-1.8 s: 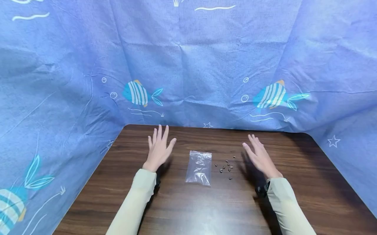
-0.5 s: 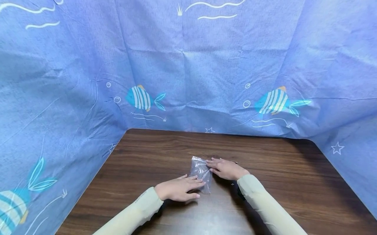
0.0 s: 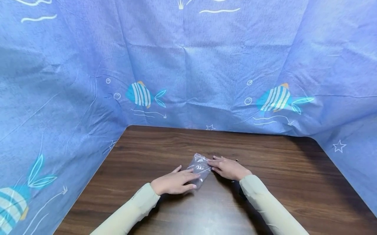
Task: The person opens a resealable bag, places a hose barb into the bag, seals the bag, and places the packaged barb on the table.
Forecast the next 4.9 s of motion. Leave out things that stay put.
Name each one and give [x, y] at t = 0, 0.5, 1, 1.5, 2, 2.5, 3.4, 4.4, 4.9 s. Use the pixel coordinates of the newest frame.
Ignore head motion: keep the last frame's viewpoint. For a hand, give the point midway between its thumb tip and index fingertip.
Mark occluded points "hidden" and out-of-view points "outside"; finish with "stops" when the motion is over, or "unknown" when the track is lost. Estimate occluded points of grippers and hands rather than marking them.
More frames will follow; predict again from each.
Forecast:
clear resealable plastic bag: [199, 169] [197, 165] [194, 164] stops
left hand: [198, 183] [193, 173] [192, 170] [194, 165] [204, 162] [205, 165] [206, 168] stops
right hand: [211, 167] [212, 173] [210, 177] [209, 175] [214, 163] [212, 165] [208, 165] stops

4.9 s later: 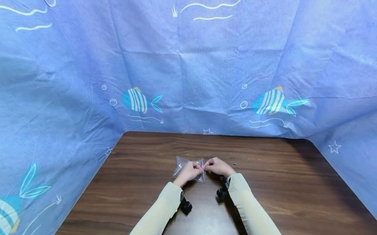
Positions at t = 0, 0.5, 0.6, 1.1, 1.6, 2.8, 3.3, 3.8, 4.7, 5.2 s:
left hand: [202, 174] [201, 173] [201, 173] [200, 172] [199, 170] [196, 168] [194, 168] [191, 168] [196, 164] [202, 165]

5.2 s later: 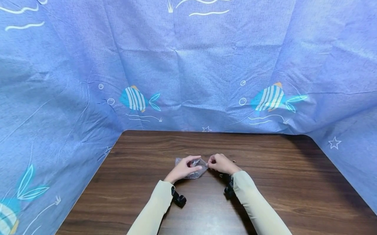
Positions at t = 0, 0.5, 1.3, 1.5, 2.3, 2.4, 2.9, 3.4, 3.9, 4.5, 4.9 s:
small metal hose barb: hidden hidden hidden hidden hidden hidden [226, 167] [226, 166] [225, 165] [223, 163] [215, 161]
right hand: [209, 167] [208, 168] [218, 161] [223, 161] [226, 167] [227, 167] [227, 167] [227, 168] [228, 167] [224, 163] [217, 161]

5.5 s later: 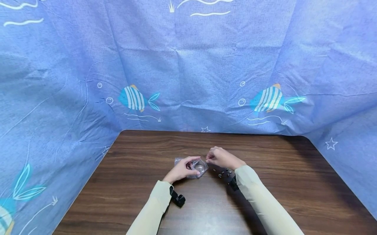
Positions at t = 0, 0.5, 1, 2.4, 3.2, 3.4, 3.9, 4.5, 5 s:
small metal hose barb: hidden hidden hidden [226, 169] [226, 169] [226, 169] [226, 168] [224, 167] [220, 164]
right hand: [207, 162] [204, 164] [203, 164] [226, 168] [228, 170] [228, 170] [227, 170] [226, 168] [222, 164]

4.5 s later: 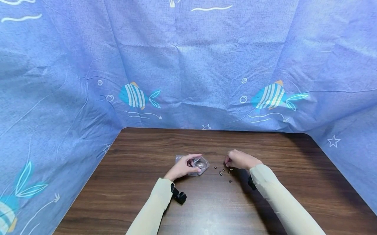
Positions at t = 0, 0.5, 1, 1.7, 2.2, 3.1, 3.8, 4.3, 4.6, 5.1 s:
small metal hose barb: [225, 164] [221, 162] [216, 160] [208, 161] [205, 160] hidden hidden hidden hidden hidden
right hand: [227, 166] [224, 162] [218, 160] [209, 161] [206, 162] [208, 163] [218, 166] [226, 168] [230, 169] [232, 171]

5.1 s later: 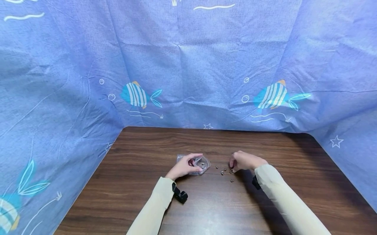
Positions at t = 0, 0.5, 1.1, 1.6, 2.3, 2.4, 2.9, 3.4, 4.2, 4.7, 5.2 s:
small metal hose barb: [233, 169] [232, 169] [231, 169] [227, 164] [215, 161] [213, 160] [208, 160] [205, 160] hidden hidden hidden
right hand: [234, 171] [234, 172] [232, 171] [227, 166] [216, 161] [215, 161] [209, 162] [205, 163] [213, 166] [222, 168] [226, 172]

